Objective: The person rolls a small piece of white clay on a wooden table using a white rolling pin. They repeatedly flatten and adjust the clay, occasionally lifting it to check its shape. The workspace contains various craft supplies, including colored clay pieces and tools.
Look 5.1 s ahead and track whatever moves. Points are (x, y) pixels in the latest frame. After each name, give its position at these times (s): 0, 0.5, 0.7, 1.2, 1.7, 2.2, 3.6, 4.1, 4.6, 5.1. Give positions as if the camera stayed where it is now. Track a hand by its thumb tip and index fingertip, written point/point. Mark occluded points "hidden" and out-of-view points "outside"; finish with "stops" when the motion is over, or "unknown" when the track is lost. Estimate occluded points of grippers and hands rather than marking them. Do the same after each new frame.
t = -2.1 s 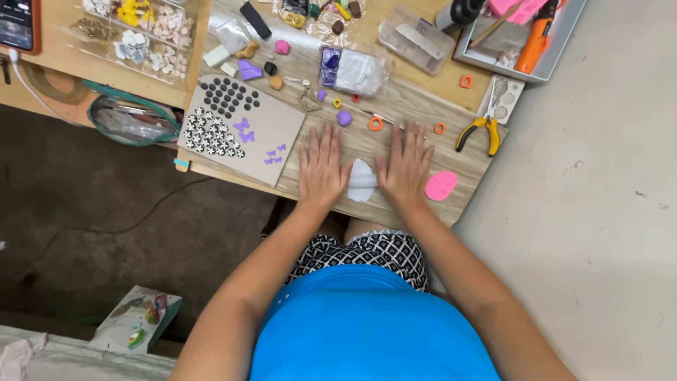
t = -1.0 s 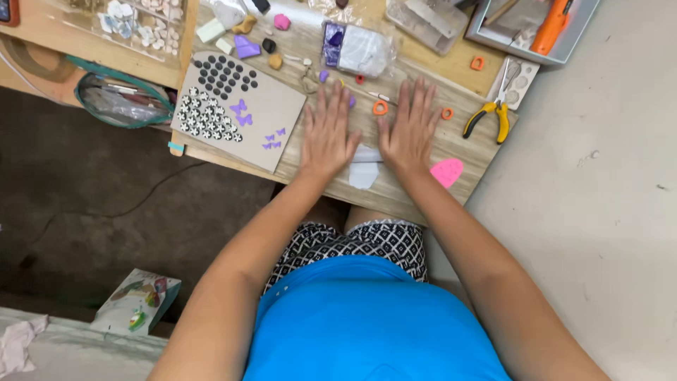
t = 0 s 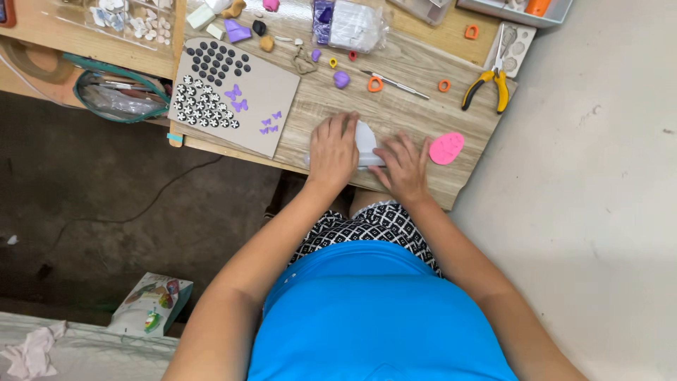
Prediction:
white rolling pin: (362, 160) (365, 172) (384, 168) (408, 134) (390, 133) stops
small piece of white clay: (365, 142) (363, 152) (365, 151) (370, 154) (364, 154) (360, 152) (368, 155) (369, 156) (370, 167) (343, 146)
left hand: (353, 139)/(357, 113) (363, 137)/(355, 128) (363, 136)/(355, 131) (362, 152)/(360, 151) (362, 171)/(368, 154) (368, 185)/(369, 154) (366, 149)/(361, 144) (367, 160)/(366, 140) (365, 169)/(366, 161) (342, 142)/(332, 133)
right hand: (367, 167)/(375, 149) (381, 179)/(386, 163) (404, 180)/(416, 167) (415, 155)/(431, 144) (401, 154)/(416, 143) stops

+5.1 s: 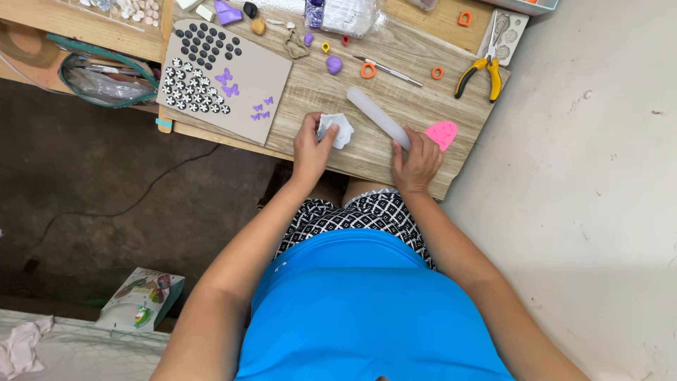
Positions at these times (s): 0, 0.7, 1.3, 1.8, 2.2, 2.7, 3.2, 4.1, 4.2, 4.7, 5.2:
small piece of white clay: (335, 130) (338, 133) (332, 126) (339, 129) (344, 132) (339, 138) (336, 137) (340, 142) stops
left hand: (334, 128)/(325, 119) (346, 134)/(338, 120) (351, 105)/(349, 132) (345, 109)/(351, 137) (336, 116)/(356, 132) (352, 127)/(354, 141) (347, 125)/(350, 143) (352, 127)/(350, 154) (351, 127)/(349, 154) (354, 134)/(353, 151) (332, 109)/(349, 135)

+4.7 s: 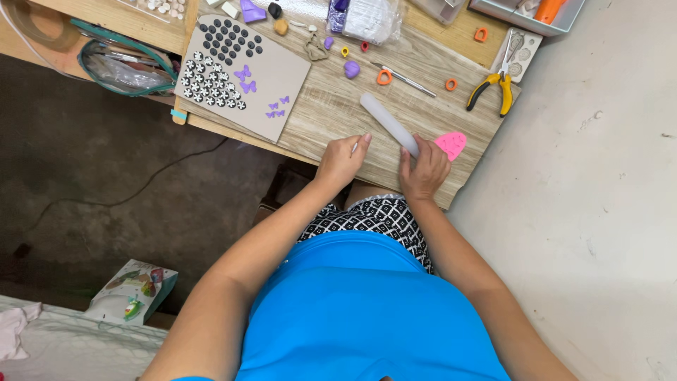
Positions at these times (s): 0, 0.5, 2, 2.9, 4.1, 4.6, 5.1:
white rolling pin: (391, 125) (390, 124) (389, 125) (390, 125) (390, 125) (391, 126) (363, 151)
small piece of white clay: (354, 147) (350, 146) hidden hidden (361, 133) stops
left hand: (367, 138)/(364, 155) (347, 112)/(361, 139) (347, 119)/(347, 141) (366, 123)/(362, 137) (370, 137)/(362, 111) (363, 126)/(348, 112) (337, 133)/(344, 127)
right hand: (403, 148)/(416, 138) (403, 147)/(415, 137) (402, 148)/(415, 138) (403, 148)/(416, 138) (403, 148)/(414, 139) (403, 149)/(415, 138) (370, 158)/(375, 142)

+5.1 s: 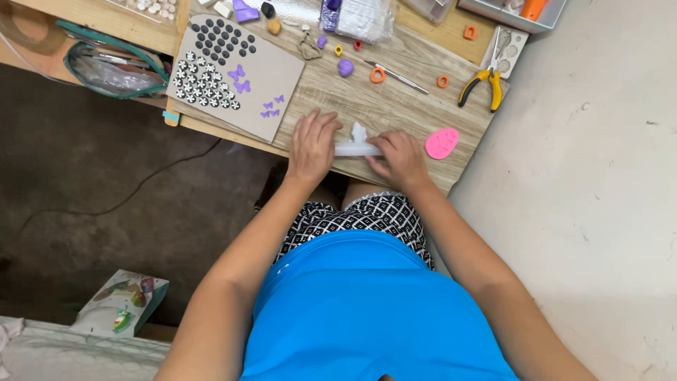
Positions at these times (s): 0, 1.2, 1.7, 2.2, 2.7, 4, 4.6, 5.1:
white rolling pin: (359, 149) (363, 133) (360, 137) (363, 130) (360, 125) (357, 116) (363, 130) (361, 116)
left hand: (332, 132)/(340, 125) (346, 101)/(325, 64) (347, 121)/(329, 83) (352, 113)/(332, 75) (347, 93)/(320, 56) (343, 73)/(318, 37) (357, 115)/(336, 77) (352, 86)/(325, 46)
right hand: (365, 156)/(370, 140) (382, 102)/(398, 67) (378, 119)/(391, 84) (374, 103)/(389, 67) (374, 77)/(400, 41) (376, 62)/(408, 27) (374, 105)/(396, 70) (371, 70)/(399, 33)

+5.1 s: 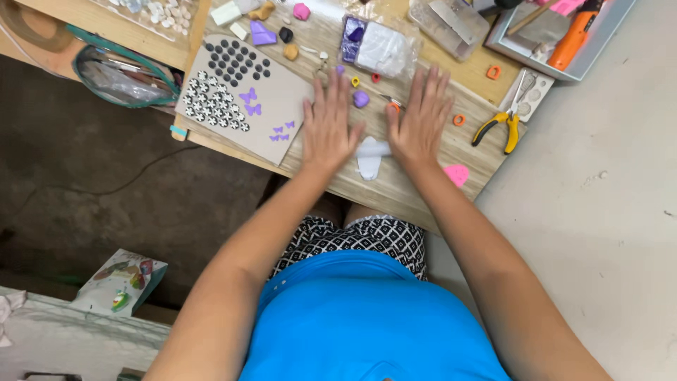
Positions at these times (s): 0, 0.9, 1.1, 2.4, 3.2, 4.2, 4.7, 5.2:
white rolling pin: (372, 149) (371, 146) (372, 155) (367, 174) (371, 170) (372, 175) (373, 157) (372, 158)
left hand: (367, 118)/(343, 76) (363, 108)/(338, 71) (360, 125)/(334, 90) (363, 149)/(348, 109) (369, 130)/(353, 90) (375, 155)/(363, 116) (373, 119)/(355, 80) (370, 121)/(360, 82)
right hand: (388, 103)/(420, 69) (391, 102)/(427, 69) (391, 123)/(425, 91) (385, 154)/(412, 124) (390, 134)/(425, 104) (381, 147)/(410, 114) (391, 112)/(424, 79) (391, 116)/(421, 80)

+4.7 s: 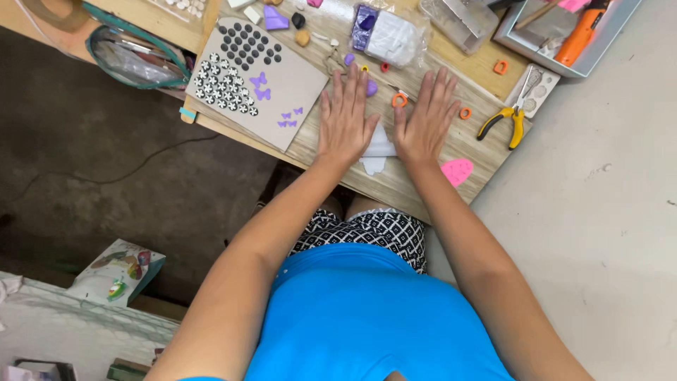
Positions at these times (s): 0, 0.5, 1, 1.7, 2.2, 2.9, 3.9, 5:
white rolling pin: (378, 149) (376, 150) (377, 147) (379, 132) (379, 135) (387, 174) (427, 144) (420, 139)
left hand: (379, 112)/(363, 74) (376, 113)/(368, 74) (368, 123)/(356, 84) (375, 83)/(358, 44) (376, 101)/(362, 58) (369, 131)/(374, 120) (369, 169)/(368, 168) (353, 171)/(356, 156)
right hand: (397, 105)/(431, 73) (397, 109)/(427, 75) (400, 120)/(423, 88) (404, 91)/(444, 61) (400, 105)/(438, 73) (403, 184)/(418, 172) (434, 166)/(453, 162) (428, 162)/(448, 156)

